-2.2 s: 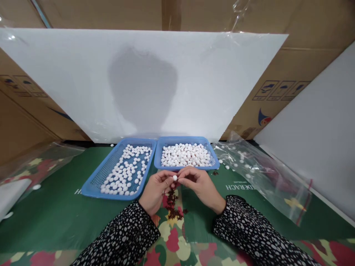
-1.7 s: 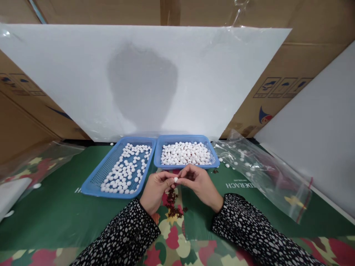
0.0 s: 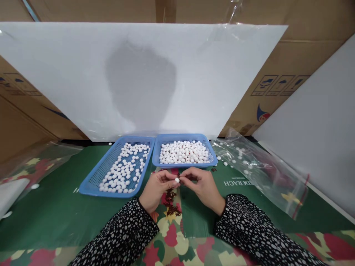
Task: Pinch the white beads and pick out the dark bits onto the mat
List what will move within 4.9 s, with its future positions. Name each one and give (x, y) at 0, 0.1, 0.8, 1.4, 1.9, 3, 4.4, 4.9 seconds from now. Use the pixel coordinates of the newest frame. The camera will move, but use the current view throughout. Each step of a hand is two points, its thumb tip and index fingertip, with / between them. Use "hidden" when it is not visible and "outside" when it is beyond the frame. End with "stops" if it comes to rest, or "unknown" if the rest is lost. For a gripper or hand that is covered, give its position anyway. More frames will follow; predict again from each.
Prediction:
handful of white beads: hidden hidden hidden hidden hidden (151, 171) (173, 176) (172, 177)
left hand: (181, 181)/(176, 181) (181, 181)/(176, 181) (178, 178)/(175, 176) (140, 159)/(143, 153) (132, 170)/(132, 163) (156, 161)/(153, 167) (181, 173)/(177, 175) (181, 176)/(177, 177)

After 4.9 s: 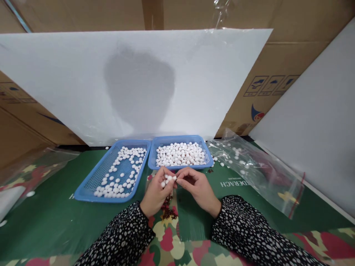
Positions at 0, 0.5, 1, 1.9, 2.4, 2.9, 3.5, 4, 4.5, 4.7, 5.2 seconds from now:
handful of white beads: (167, 180) (166, 182) (159, 178) (160, 185) (162, 183) (165, 183) (164, 184) (161, 182) (158, 186) (159, 186) (162, 182)
left hand: (177, 179)/(173, 180) (175, 182)/(173, 180) (163, 166)/(169, 169) (170, 173)/(168, 175) (173, 175)/(172, 176) (177, 181)/(174, 182) (179, 181)/(175, 185) (173, 176)/(172, 179) (168, 176)/(167, 175) (168, 173)/(167, 177) (174, 180)/(174, 177)
right hand: (178, 179)/(179, 181) (177, 180)/(174, 175) (179, 181)/(177, 177) (179, 205)/(179, 202) (185, 193)/(184, 201) (180, 184)/(181, 184) (178, 184)/(180, 184) (179, 179)/(173, 175) (176, 183)/(172, 182) (176, 182)/(176, 184) (179, 176)/(178, 175)

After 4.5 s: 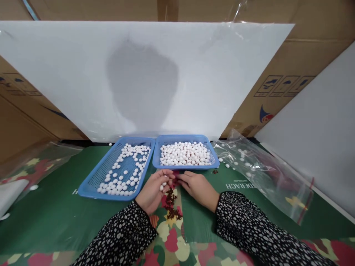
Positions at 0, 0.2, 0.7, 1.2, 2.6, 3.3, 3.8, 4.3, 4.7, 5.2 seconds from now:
left hand: (173, 175)/(172, 174) (174, 172)/(172, 176) (180, 180)/(179, 176) (182, 181)/(175, 183) (177, 174)/(176, 180) (173, 172)/(172, 179) (176, 174)/(174, 175) (179, 178)/(177, 180) stops
right hand: (180, 183)/(176, 181) (180, 182)/(179, 183) (184, 175)/(183, 174) (182, 179)/(179, 179) (177, 179)/(175, 175) (200, 155)/(196, 152) (187, 187)/(186, 189) (181, 184)/(182, 186) (180, 183)/(182, 186) (179, 186)/(175, 181)

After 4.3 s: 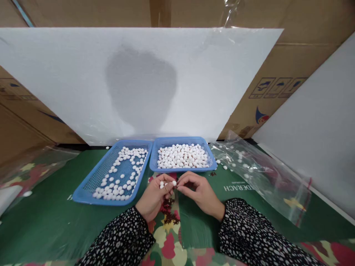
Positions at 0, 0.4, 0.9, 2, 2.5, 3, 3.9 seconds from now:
left hand: (176, 181)/(174, 183) (177, 183)/(174, 185) (177, 182)/(173, 185) (174, 180)/(173, 180) (177, 182)/(171, 185) (178, 185)/(169, 186) (177, 181)/(167, 184)
right hand: (178, 187)/(179, 189) (178, 186)/(180, 189) (177, 189)/(172, 185) (182, 180)/(180, 181) (179, 183)/(178, 185) (178, 184)/(177, 186) (174, 190)/(173, 180)

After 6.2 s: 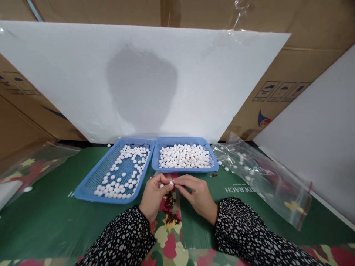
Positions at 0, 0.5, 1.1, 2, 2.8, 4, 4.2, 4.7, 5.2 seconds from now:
white bead: (171, 183) (169, 171) hidden hidden hidden hidden hidden hidden hidden
left hand: (176, 184)/(168, 186) (168, 172)/(169, 175) (171, 175)/(167, 178) (178, 182)/(175, 182) (176, 181)/(172, 183) (177, 181)/(175, 178) (178, 181)/(175, 180) (179, 185)/(180, 193) (178, 181)/(179, 189)
right hand: (177, 185)/(172, 184) (170, 173)/(168, 170) (174, 183)/(173, 182) (180, 179)/(178, 178) (174, 185)/(172, 182) (181, 181)/(181, 180) (181, 180)/(183, 181) (182, 187)/(180, 188) (190, 177)/(184, 178)

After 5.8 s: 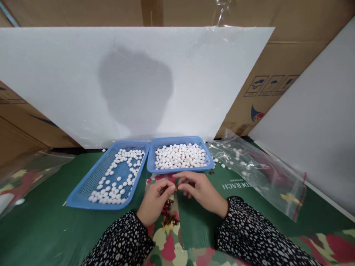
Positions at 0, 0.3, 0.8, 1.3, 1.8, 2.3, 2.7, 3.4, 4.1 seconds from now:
left hand: (175, 185)/(176, 194) (177, 189)/(176, 186) (174, 183)/(171, 180) (174, 185)/(173, 183) (174, 186)/(172, 185) (123, 186)/(124, 188) (122, 206)/(122, 181) unknown
right hand: (180, 183)/(177, 185) (180, 182)/(180, 185) (177, 186)/(177, 184) (175, 187)/(176, 188) (174, 186)/(178, 185) (179, 159)/(173, 154) (179, 197)/(169, 196) (175, 202)/(172, 203) (182, 183)/(182, 183)

